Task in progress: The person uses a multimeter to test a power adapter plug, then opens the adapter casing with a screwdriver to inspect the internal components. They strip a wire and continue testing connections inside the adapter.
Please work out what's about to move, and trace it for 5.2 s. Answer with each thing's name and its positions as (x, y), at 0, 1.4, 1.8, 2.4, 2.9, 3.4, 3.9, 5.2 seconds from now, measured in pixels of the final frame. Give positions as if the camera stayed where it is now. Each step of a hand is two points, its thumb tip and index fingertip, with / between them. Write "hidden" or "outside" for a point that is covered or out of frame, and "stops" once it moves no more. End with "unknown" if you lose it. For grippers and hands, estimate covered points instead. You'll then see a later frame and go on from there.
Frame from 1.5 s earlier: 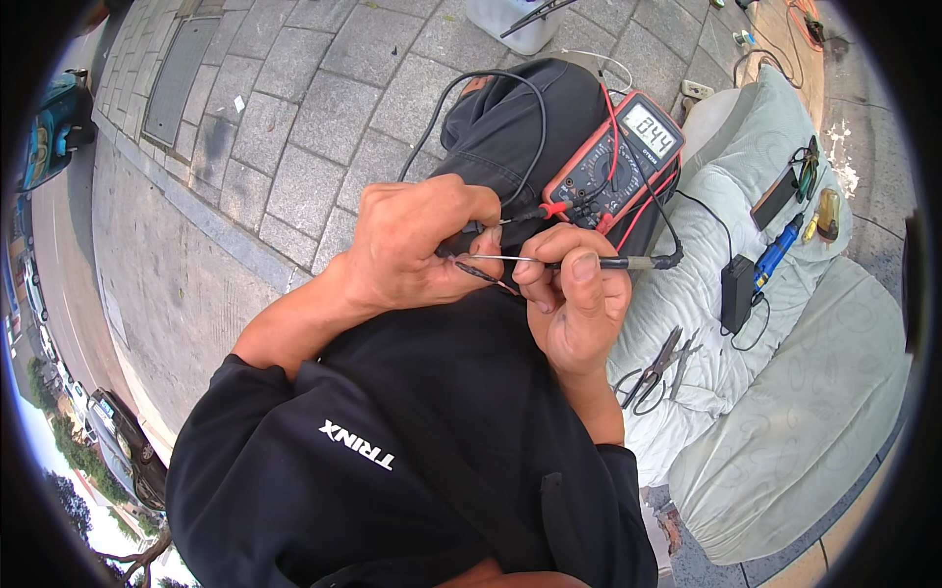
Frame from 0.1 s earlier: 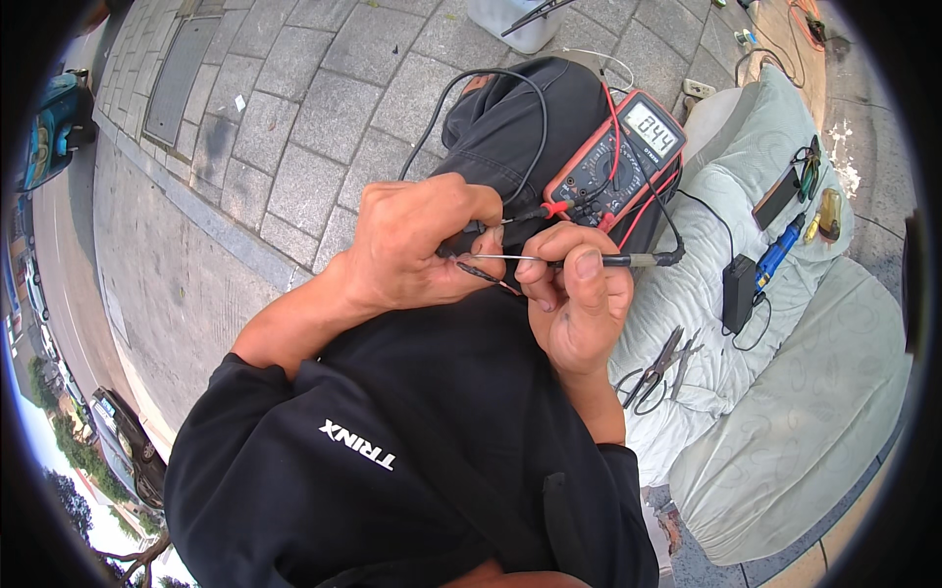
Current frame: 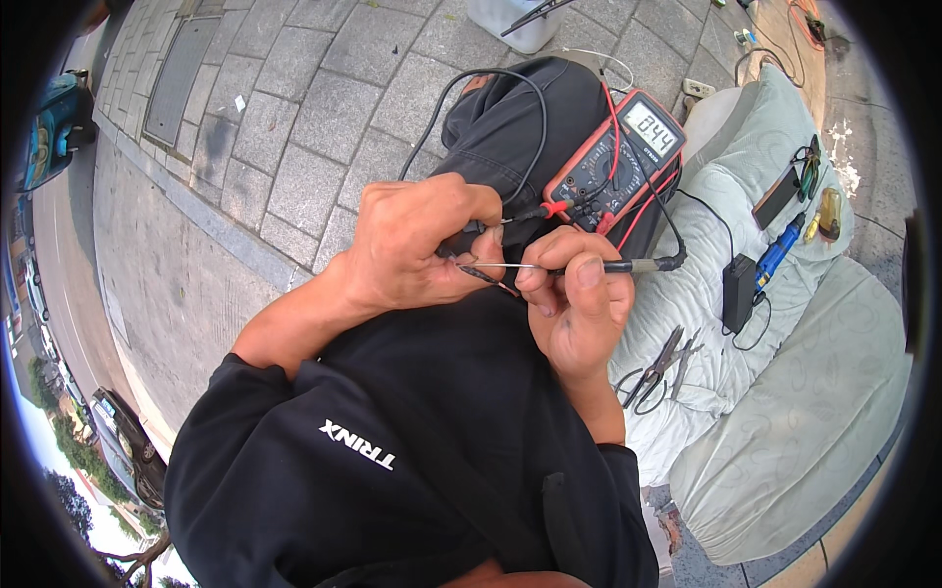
black multimeter probe: (614, 266) (616, 271) (610, 261) (629, 267) (562, 206) (581, 210) (579, 209) (661, 349)
red multimeter probe: (540, 212) (536, 212) (536, 212) (537, 210) (511, 205) hidden hidden (534, 191)
black power cord with two-prong plug: (462, 240) (461, 242) (462, 242) (462, 239) (458, 232) (474, 230) (477, 229) (491, 223)
left hand: (486, 233)/(489, 222) (486, 226)/(491, 218) (485, 229)/(489, 221) (487, 226)/(490, 220) (474, 223)/(478, 212) (499, 257)/(490, 180) (503, 255)/(503, 191) (521, 246)/(518, 187)
right hand: (594, 264)/(542, 257) (603, 267)/(548, 256) (596, 256)/(542, 243) (627, 257)/(575, 260) (518, 226)/(513, 194) (534, 214)/(531, 192) (532, 215)/(528, 193) (559, 338)/(570, 318)

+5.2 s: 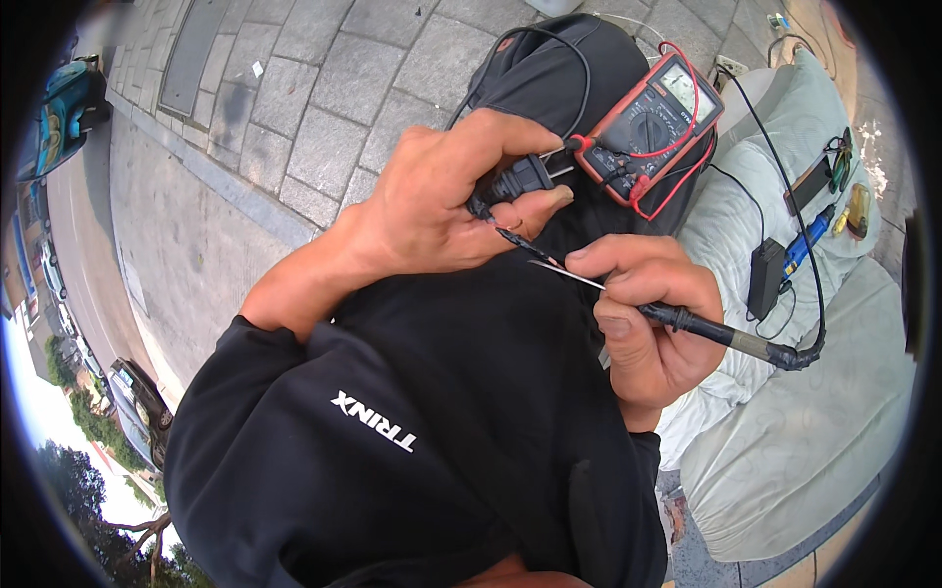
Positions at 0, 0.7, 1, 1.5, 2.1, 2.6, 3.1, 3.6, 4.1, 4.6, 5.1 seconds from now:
black multimeter probe: (699, 326) (695, 316) (699, 309) (685, 327) (692, 310) (692, 318) (708, 243) (665, 207) (792, 338) (726, 272) (667, 268)
red multimeter probe: (567, 147) (622, 134) (620, 135) (613, 136) (619, 135) (620, 134) (590, 148) (718, 199) (802, 312) (736, 253) (710, 283)
black power cord with two-prong plug: (520, 179) (513, 185) (512, 185) (511, 188) (511, 188) (512, 189) (452, 159) (416, 129) (366, 26) outside (424, 28)
left hand: (551, 206)/(550, 141) (543, 210)/(544, 147) (543, 213)/(544, 151) (541, 212)/(543, 150) (541, 213)/(542, 152) (539, 213)/(540, 151) (482, 181)/(472, 117) (406, 155)/(435, 76) (292, 29)/outside outside (387, 6)/outside
right hand: (591, 306)/(604, 286) (590, 295)/(595, 279) (600, 301)/(618, 267) (578, 326)/(591, 295) (587, 307)/(603, 277) (584, 312)/(599, 286) (663, 235)/(641, 208) (623, 202)/(635, 171) (798, 325)/(793, 283) (726, 254)/(711, 230) (676, 259)/(656, 257)

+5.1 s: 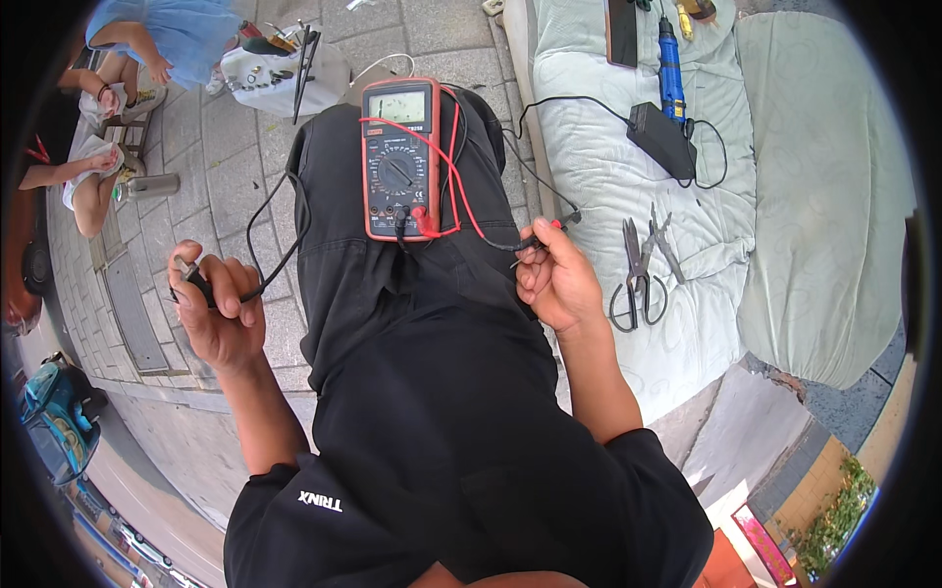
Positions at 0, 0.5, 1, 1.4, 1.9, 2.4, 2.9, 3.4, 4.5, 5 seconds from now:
black multimeter probe: (545, 235) (541, 223) (538, 221) (528, 225) (525, 216) (546, 225) (559, 240) hidden hidden hidden
red multimeter probe: (536, 241) (537, 228) (535, 221) (529, 220) (523, 210) (515, 190) stops
black power cord with two-prong plug: (199, 282) (328, 313) (302, 272) (312, 283) (395, 330) (437, 302) hidden hidden hidden (443, 301)
black power adapter: (662, 141) (662, 141) (662, 141) (662, 141) (662, 141) (662, 141) (662, 141) (662, 141) (677, 166) (674, 160)
left hand: (172, 295)/(193, 242) (345, 329)/(358, 296) (284, 266)/(325, 245) (297, 282)/(340, 265) (421, 354)/(436, 299) (413, 385)/(460, 303) (533, 352)/(556, 283) (635, 403)/(692, 404) (519, 287)/(546, 248) (515, 316)/(543, 279)
right hand: (545, 221)/(527, 235) (540, 208)/(527, 224) (535, 211)/(522, 224) (533, 207)/(517, 223) (526, 195)/(519, 219) (526, 230)/(530, 252) (546, 243)/(554, 238) (639, 234)/(644, 233) (706, 185)/(672, 166) (731, 158)/(641, 153)

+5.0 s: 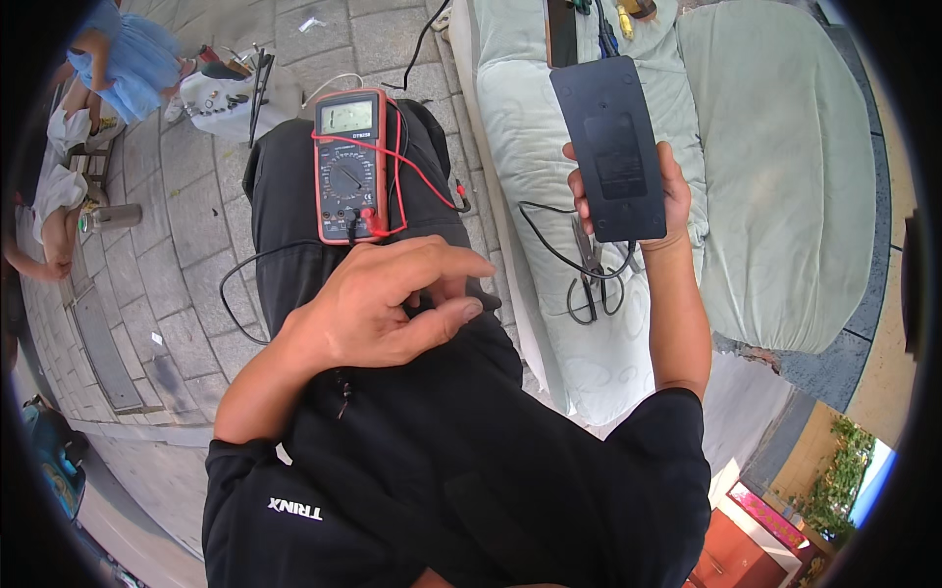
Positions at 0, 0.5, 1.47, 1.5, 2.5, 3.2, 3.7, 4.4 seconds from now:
black power adapter: (611, 147) (566, 190) (126, 266) (129, 265) (197, 240) (236, 269) (225, 273) (223, 268)
yellow-handled screwdriver: (624, 21) (624, 21) (624, 21) (624, 21) (636, 66) (318, 236) (215, 345) (150, 415)
left hand: (466, 308)/(487, 268) (470, 285)/(448, 181) (89, 214)/(101, 149) (93, 211)/(107, 144) (146, 254)/(172, 167) (214, 284)/(175, 213) (217, 279)/(187, 236) (216, 273)/(182, 242)
right hand: (667, 139)/(578, 145) (633, 181)/(498, 196) (547, 104)/(529, 112) (555, 94)/(540, 104) (643, 83)/(632, 86) (471, 217)/(454, 133) (350, 353)/(352, 231) (342, 368)/(248, 328)

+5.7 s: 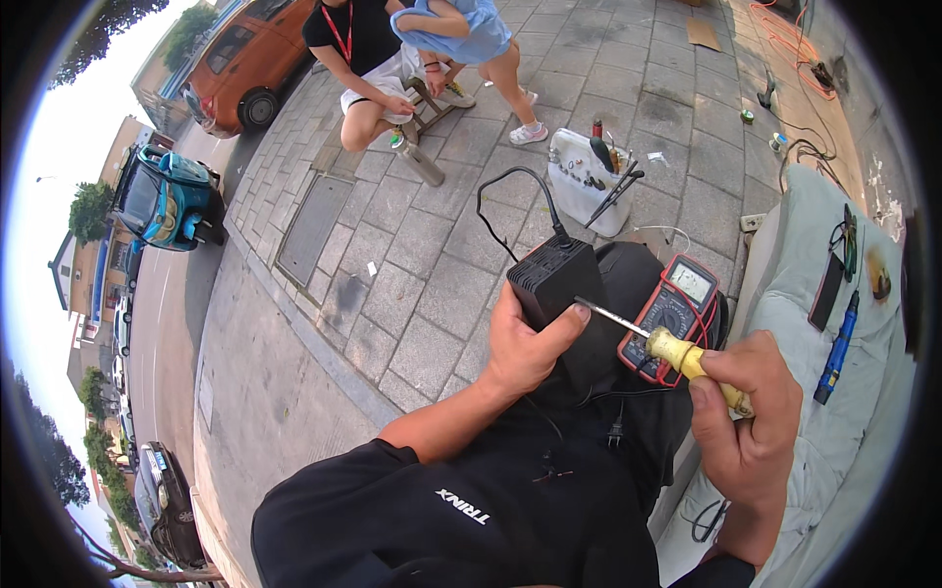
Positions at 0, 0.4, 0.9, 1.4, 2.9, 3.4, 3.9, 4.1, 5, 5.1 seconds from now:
black power adapter: (567, 309) (566, 312) (559, 306) (558, 309) (553, 316) (554, 319) (558, 321) (561, 322) (559, 328) (560, 331)
yellow-handled screwdriver: (670, 348) (678, 350) (668, 346) (661, 339) (653, 327) (653, 326) (665, 321) (659, 319) (679, 316) (677, 337)
left hand: (583, 309)/(559, 264) (584, 312)/(561, 270) (573, 308)/(549, 265) (570, 311)/(548, 271) (568, 311)/(549, 281) (569, 313)/(551, 287) (572, 311)/(553, 289) (574, 312)/(557, 291) (558, 309)/(560, 279) (555, 311)/(559, 283)
right hand: (697, 387)/(715, 368) (699, 390)/(729, 338) (691, 376)/(720, 334) (673, 384)/(703, 323) (690, 353)/(714, 271) (675, 363)/(721, 266) (689, 341)/(736, 261) (687, 331)/(717, 255) (715, 312)/(726, 291) (711, 329)/(723, 312)

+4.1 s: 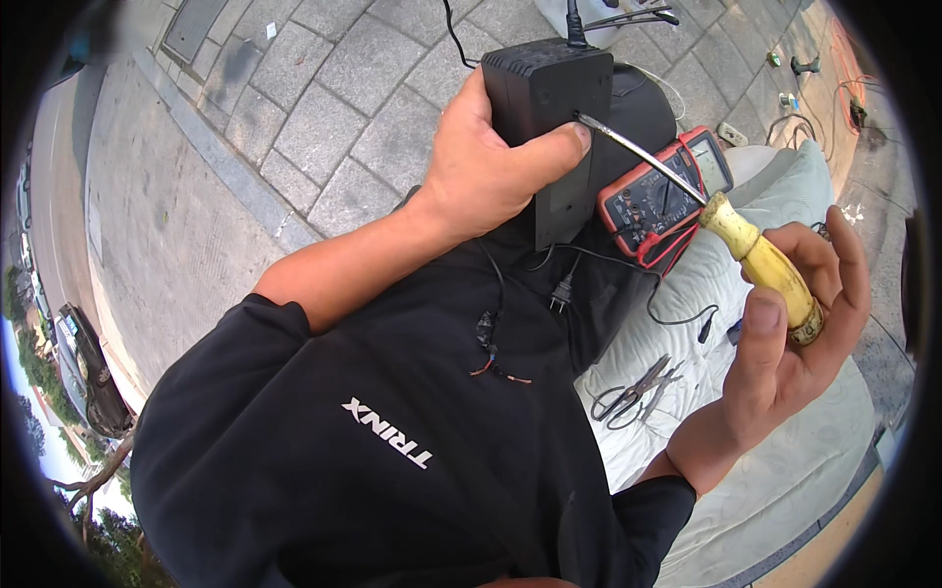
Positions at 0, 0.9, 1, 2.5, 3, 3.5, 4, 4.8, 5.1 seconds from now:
black power adapter: (551, 135) (536, 139) (534, 143) (525, 140) (533, 145) (536, 142) (519, 135) (528, 133) (531, 140)
yellow-handled screwdriver: (729, 225) (731, 225) (712, 243) (630, 295) (651, 283) (645, 279) hidden hidden (677, 266)
left hand: (583, 132)/(556, 90) (550, 114)/(555, 74) (541, 116)/(549, 78) (550, 128)/(553, 94) (559, 135)/(544, 92) (550, 128)/(543, 86) (530, 119)/(532, 78) (533, 120)/(531, 75) (543, 121)/(538, 74)
right hand: (774, 282)/(826, 217) (782, 262)/(796, 246) (761, 270)/(776, 258) (646, 370)/(643, 334) (654, 347)/(694, 293) (660, 337)/(676, 287) (666, 321)/(686, 303) (659, 317)/(689, 302) (654, 326)/(694, 304)

